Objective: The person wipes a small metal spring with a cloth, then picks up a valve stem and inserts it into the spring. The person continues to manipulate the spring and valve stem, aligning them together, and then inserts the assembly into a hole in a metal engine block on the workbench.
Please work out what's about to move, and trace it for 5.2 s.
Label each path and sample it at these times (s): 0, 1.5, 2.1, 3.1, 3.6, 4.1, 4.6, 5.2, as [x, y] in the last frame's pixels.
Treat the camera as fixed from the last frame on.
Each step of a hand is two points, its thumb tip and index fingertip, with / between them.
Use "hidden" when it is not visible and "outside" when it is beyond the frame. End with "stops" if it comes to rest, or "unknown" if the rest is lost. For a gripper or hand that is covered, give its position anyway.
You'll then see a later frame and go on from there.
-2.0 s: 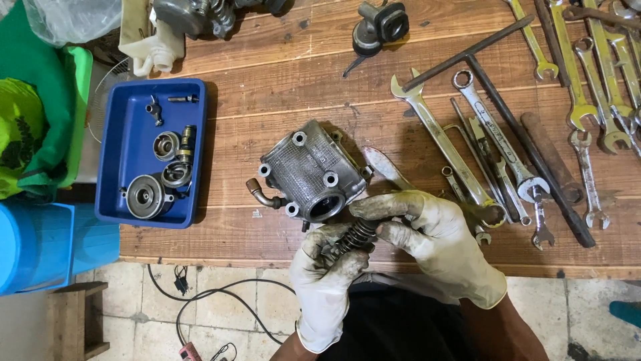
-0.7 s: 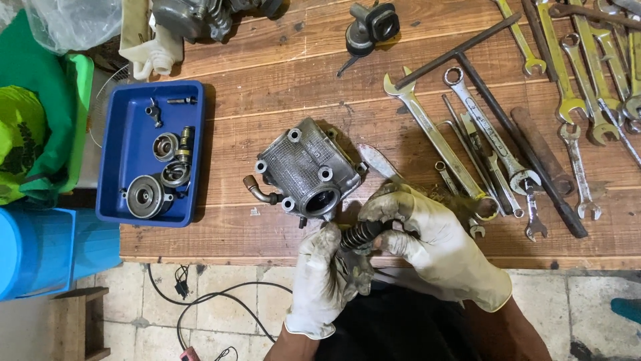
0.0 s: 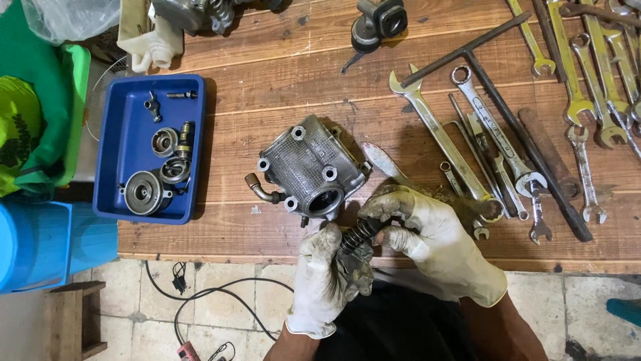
left hand: [337, 228]/[359, 217] [340, 228]/[361, 228] [340, 227]/[362, 229] [347, 234]/[368, 227] [349, 238]/[352, 224] [361, 244]/[350, 226] [363, 243]/[346, 222] [364, 238]/[346, 226]
right hand: [376, 236]/[368, 219] [376, 225]/[360, 208] [375, 225]/[359, 209] [381, 224]/[375, 207] [379, 230]/[373, 211] [378, 234]/[375, 213] [382, 228]/[369, 211] [378, 228]/[371, 212]

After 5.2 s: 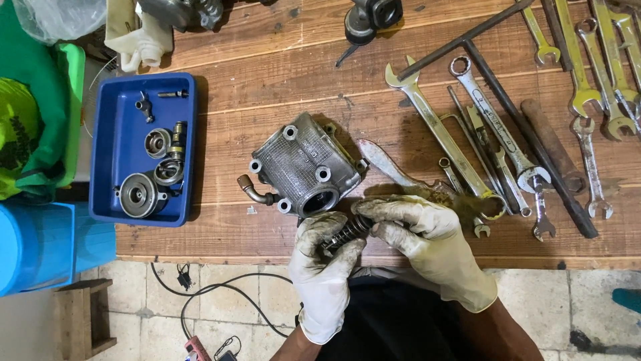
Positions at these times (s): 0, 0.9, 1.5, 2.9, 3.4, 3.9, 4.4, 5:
left hand: [360, 239]/[341, 228] [354, 245]/[347, 228] [344, 237]/[373, 227] [348, 236]/[367, 237] [358, 244]/[357, 234] [366, 249]/[354, 230] stops
right hand: [375, 229]/[367, 213] [384, 224]/[371, 212] [376, 228]/[371, 213] [378, 230]/[368, 211] [376, 238]/[368, 212] [375, 236]/[370, 213] [381, 235]/[370, 213] [381, 245]/[376, 225]

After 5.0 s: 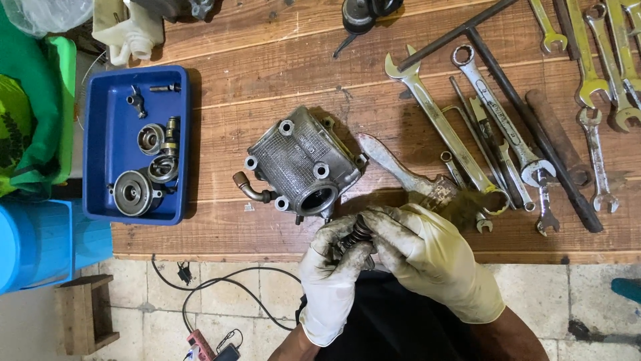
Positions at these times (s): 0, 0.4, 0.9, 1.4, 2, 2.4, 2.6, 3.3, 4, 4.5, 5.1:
left hand: [366, 245]/[355, 226] [364, 248]/[350, 227] [368, 252]/[351, 233] [368, 256]/[351, 234] [364, 252]/[349, 231] [365, 250]/[347, 233] [366, 252]/[348, 236] [367, 252]/[349, 236] [350, 237]/[349, 224] [362, 245]/[343, 224] [365, 254]/[339, 232]
right hand: [380, 243]/[375, 222] [375, 241]/[369, 220] [376, 244]/[369, 220] [379, 249]/[370, 224] [379, 242]/[368, 220] [378, 234]/[366, 217] [380, 237]/[370, 222] [381, 233]/[374, 227] [374, 229]/[364, 213] [374, 233]/[364, 212] [372, 238]/[360, 218]

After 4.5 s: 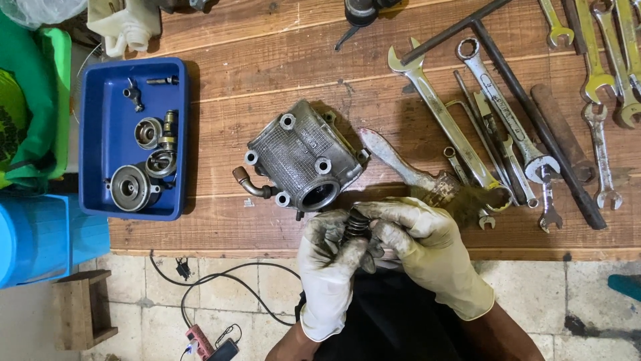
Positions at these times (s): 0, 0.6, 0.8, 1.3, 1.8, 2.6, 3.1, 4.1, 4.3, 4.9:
dark metal coil spring: [356, 226] [351, 234] [352, 238] [348, 242] [348, 250] [346, 243] [343, 232] [346, 235] stops
metal engine valve stem: [359, 215] [355, 222] [359, 229] [365, 234] [378, 241] [369, 237] [356, 226] stops
left hand: [363, 242]/[345, 221] [366, 251]/[340, 228] [359, 252]/[346, 232] [350, 252]/[349, 235] [343, 260]/[349, 245] [339, 252]/[343, 234] [345, 244]/[344, 222] [355, 247]/[348, 230] [357, 248]/[349, 228] [363, 251]/[353, 230]
right hand: [376, 230]/[366, 209] [374, 235]/[362, 215] [378, 237]/[366, 218] [383, 246]/[372, 217] [400, 251]/[391, 223] [382, 247]/[373, 221] [363, 237]/[357, 212] [373, 240]/[367, 232] [374, 240]/[368, 229] [379, 231]/[365, 218]

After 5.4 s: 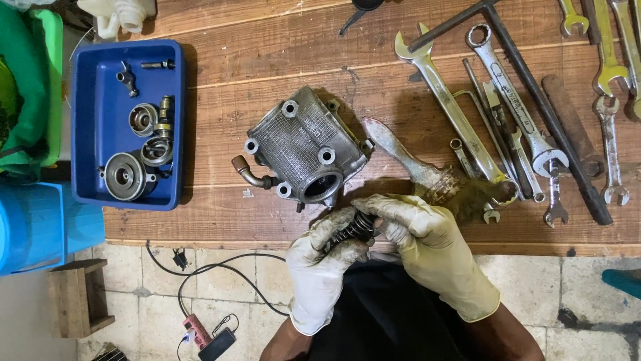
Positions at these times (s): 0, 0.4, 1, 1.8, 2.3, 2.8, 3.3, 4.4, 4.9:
left hand: [363, 245]/[352, 219] [360, 239]/[349, 215] [360, 239]/[355, 218] [360, 239]/[353, 219] [352, 231]/[353, 215] [346, 229]/[350, 214] [336, 221]/[353, 216] [331, 222]/[348, 221] [329, 220]/[346, 225]
right hand: [384, 223]/[371, 209] [381, 219]/[369, 215] [374, 235]/[371, 218] [374, 232]/[371, 213] [371, 228]/[368, 211] stops

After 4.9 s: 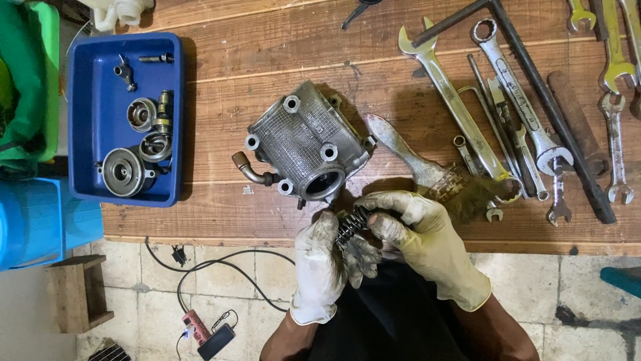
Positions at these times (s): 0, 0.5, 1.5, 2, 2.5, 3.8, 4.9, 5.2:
dark metal coil spring: [352, 224] [351, 223] [356, 222] [353, 229] [354, 228] [351, 240] [356, 255] [334, 246]
metal engine valve stem: [361, 214] [360, 213] [370, 213] [372, 218] [369, 221] [368, 238] [386, 249] [397, 252]
left hand: [329, 217]/[347, 222] [330, 214]/[351, 216] [345, 224]/[354, 212] [359, 241]/[355, 220] [358, 239]/[355, 220] [335, 229]/[354, 209] [365, 268]/[358, 242] [343, 259]/[338, 230]
right hand: [372, 221]/[362, 205] [371, 219]/[361, 203] [377, 222]/[372, 207] [379, 232]/[374, 204] [379, 232]/[367, 213] [371, 253]/[365, 222] [390, 265]/[390, 232] [431, 260]/[427, 230]

